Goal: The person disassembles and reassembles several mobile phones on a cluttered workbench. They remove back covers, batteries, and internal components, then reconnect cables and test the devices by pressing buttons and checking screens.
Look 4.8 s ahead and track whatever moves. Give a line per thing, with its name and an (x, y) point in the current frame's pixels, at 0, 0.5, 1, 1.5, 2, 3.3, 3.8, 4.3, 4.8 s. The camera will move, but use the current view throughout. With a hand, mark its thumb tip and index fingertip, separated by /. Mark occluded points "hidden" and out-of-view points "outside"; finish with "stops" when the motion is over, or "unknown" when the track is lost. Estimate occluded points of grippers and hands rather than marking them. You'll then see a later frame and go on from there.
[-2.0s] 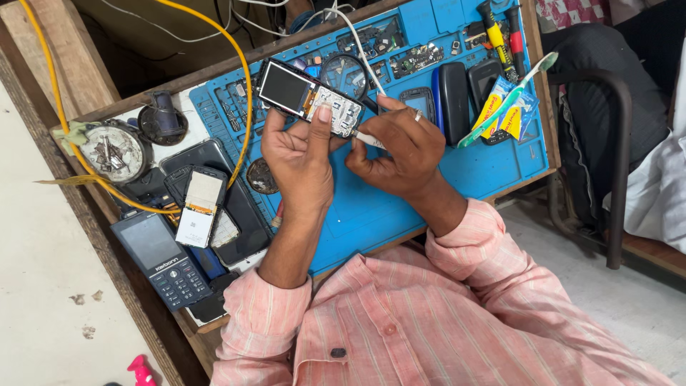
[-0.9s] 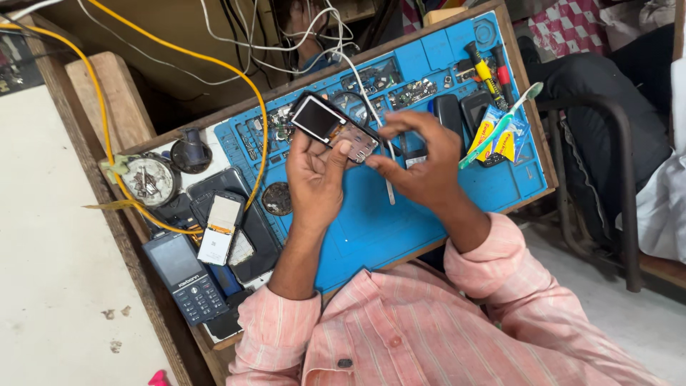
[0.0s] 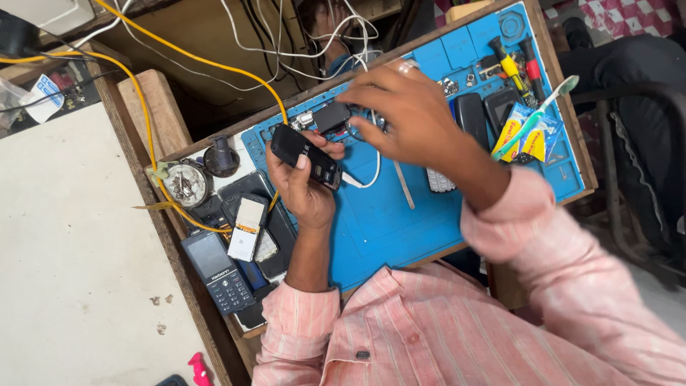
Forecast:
opened phone with brownish circuit board: (307, 157) (295, 161) (297, 159) (285, 161) (293, 163) (301, 152) (347, 121) (357, 128) (363, 125)
white charging cable: (377, 161) (365, 165) (367, 152) (364, 163) (356, 202) (318, 109) stops
phone battery: (331, 116) (330, 108) (371, 86) (363, 105) (328, 130) (316, 150) hidden hidden hidden
left hand: (304, 156)/(301, 138) (271, 162)/(293, 141) (270, 157)/(292, 134) (245, 161)/(292, 144) (260, 166)/(287, 135) (285, 137)/(301, 141) (353, 138)/(329, 124) (363, 139)/(323, 112) (252, 248)/(203, 223)
right hand: (354, 126)/(345, 99) (332, 128)/(320, 94) (374, 86)/(367, 61) (367, 104)/(367, 76) (335, 167)/(307, 158) (331, 206)/(313, 154) (374, 139)/(367, 122) (377, 139)/(373, 129) (379, 136)/(375, 125)

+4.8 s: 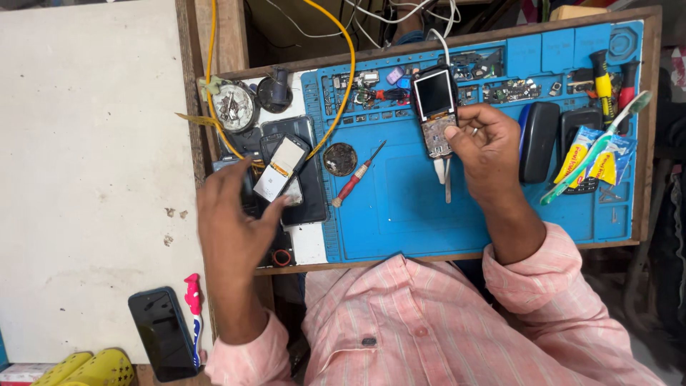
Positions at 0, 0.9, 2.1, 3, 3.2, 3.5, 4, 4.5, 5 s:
opened phone with brownish circuit board: (436, 112) (434, 110) (387, 124) (394, 121) stops
opened phone with white circuit board: (281, 168) (276, 167) (289, 168) (220, 162) (236, 160) (302, 159) (328, 169) (332, 169) (338, 171)
black phone front cover with keypad: (290, 191) (290, 191) hidden (300, 190) (339, 198) (345, 170) (330, 169) (335, 169) (341, 171)
left hand: (285, 198)/(248, 156) (268, 199)/(247, 174) (300, 184)/(276, 146) (236, 171)/(200, 139) (257, 171)/(212, 140) (322, 187)/(269, 140) (338, 180)/(302, 140) (340, 182)/(308, 144) (341, 182)/(316, 147)
right hand: (447, 128)/(447, 116) (444, 127)/(447, 115) (408, 127)/(405, 110) (324, 226)/(318, 220) (363, 212)/(365, 200) (387, 169)/(385, 159) (355, 210)/(366, 173) (352, 211)/(358, 173) (353, 209)/(364, 166)

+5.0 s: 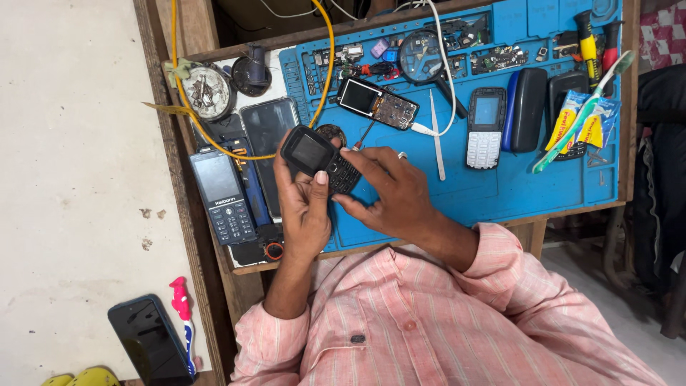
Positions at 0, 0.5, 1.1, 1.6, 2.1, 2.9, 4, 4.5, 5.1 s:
opened phone with white circuit board: (318, 160) (317, 160) (294, 161) (231, 165) (246, 152) (247, 160) stops
black phone front cover with keypad: (322, 160) (319, 159) (369, 114) (363, 119) (344, 133) (395, 114) (422, 191) stops
black phone front cover with keypad: (486, 129) (486, 129) (486, 129) (486, 129) (486, 129) (486, 129) (514, 129) (389, 114) (386, 112)
left hand: (322, 172)/(292, 134) (325, 170)/(294, 132) (262, 175)/(262, 131) (243, 162)/(195, 131) (258, 153)/(218, 130) (343, 167)/(319, 139) (411, 182)/(401, 151) (335, 113)/(344, 72) (360, 116)/(350, 78)
right hand: (337, 199)/(346, 153) (340, 196)/(349, 152) (387, 158)/(391, 114) (393, 155)/(404, 111) (372, 166)/(374, 129) (407, 146)/(410, 122) (542, 156)/(547, 146) (429, 117)/(428, 108) (400, 145)/(413, 99)

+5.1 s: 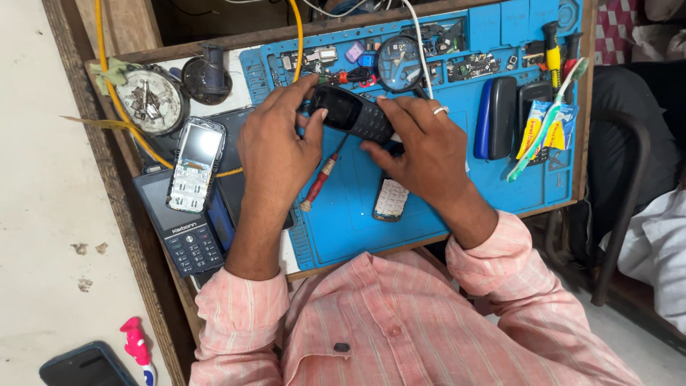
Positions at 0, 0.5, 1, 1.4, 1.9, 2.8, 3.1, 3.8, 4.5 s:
opened phone with brownish circuit board: (348, 116) (403, 125) (397, 134) (378, 116) (375, 119) (328, 130) (332, 130) (345, 135) (356, 152)
black phone front cover with keypad: (354, 114) (409, 125) (402, 132) (381, 118) (377, 126) (329, 134) (332, 134) (345, 142) (362, 156)
left hand: (326, 117)/(314, 76) (390, 165)/(379, 99) (399, 162)/(381, 111) (360, 128)/(349, 95) (340, 121)/(337, 95) (302, 118)/(297, 75) (314, 126)/(307, 80) (337, 135)/(342, 97) (358, 161)/(351, 145)
right hand: (367, 147)/(381, 100) (400, 146)/(418, 102) (394, 161)/(418, 107) (379, 143)/(406, 103) (413, 138)/(420, 116) (353, 167)/(363, 149) (357, 161)/(378, 119) (359, 168)/(386, 123) (392, 156)/(405, 141)

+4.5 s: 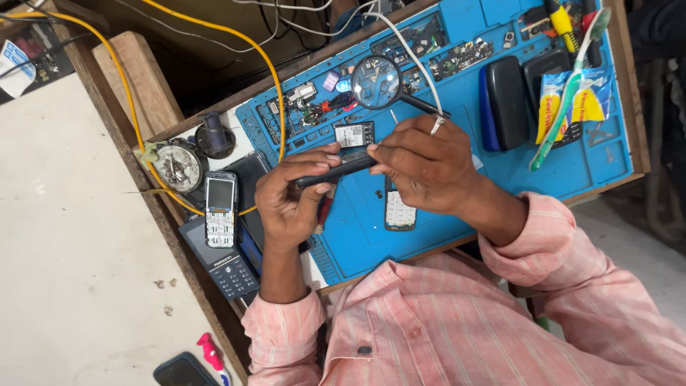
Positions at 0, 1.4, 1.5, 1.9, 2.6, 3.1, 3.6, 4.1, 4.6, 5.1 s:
opened phone with brownish circuit board: (334, 170) (336, 176) (337, 174) (339, 171) (337, 154) (341, 124) (362, 84) (371, 76) (372, 80) (378, 95)
white charging cable: (418, 64) (418, 64) (418, 64) (418, 64) (418, 64) (418, 64) (392, 30) (396, 38) (403, 45) hidden
black phone front cover with keypad: (400, 204) (400, 204) (400, 204) (400, 204) (400, 204) (400, 204) (400, 204) (392, 191) (387, 200) (387, 202)
black phone front cover with keypad: (336, 176) (336, 181) (337, 180) (339, 177) (336, 163) (326, 152) (299, 132) stops
left hand: (332, 181)/(324, 168) (335, 195)/(322, 174) (335, 192)/(319, 170) (331, 183)/(318, 163) (354, 179)/(310, 122) (332, 164)/(312, 118) (317, 150)/(260, 105) (407, 232)/(395, 183) (397, 230)/(388, 210) (381, 220)/(378, 211)
right hand: (369, 166)/(373, 152) (374, 174)/(383, 150) (371, 175)/(383, 151) (372, 177)/(372, 146) (366, 195)/(349, 136) (376, 132)/(361, 116) (405, 94)/(386, 76) (407, 95)/(396, 67) (407, 97)/(395, 69) (405, 99)/(392, 90)

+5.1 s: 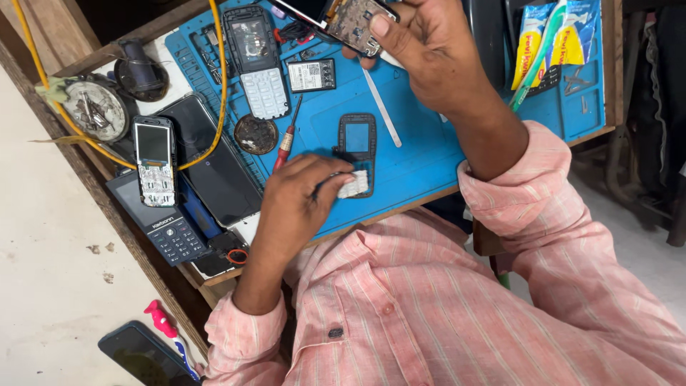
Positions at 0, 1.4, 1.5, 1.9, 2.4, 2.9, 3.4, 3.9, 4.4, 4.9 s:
opened phone with brownish circuit board: (343, 15) outside outside outside outside (247, 15) (253, 18) (243, 32) (259, 33) (262, 37)
black phone front cover with keypad: (356, 155) (376, 156) (380, 157) (298, 139) (242, 36) (248, 39) (254, 53) (250, 49) (263, 49) (266, 54)
left hand: (349, 176)/(346, 166) (378, 191)/(346, 129) (379, 190)/(360, 148) (323, 163)/(311, 131) (276, 65)/outside (293, 83)/(202, 5) (265, 69)/(193, 21) (268, 65)/(199, 18) (240, 71)/(226, 14) (249, 68)/(246, 3)
right hand: (376, 20)/(360, 10) (377, 3)/outside (377, 2)/outside outside (352, 22)/outside (303, 57)/(276, 9) (294, 67)/(281, 25) (293, 87)/(269, 51) (291, 96)/(276, 40) (291, 103)/(272, 39)

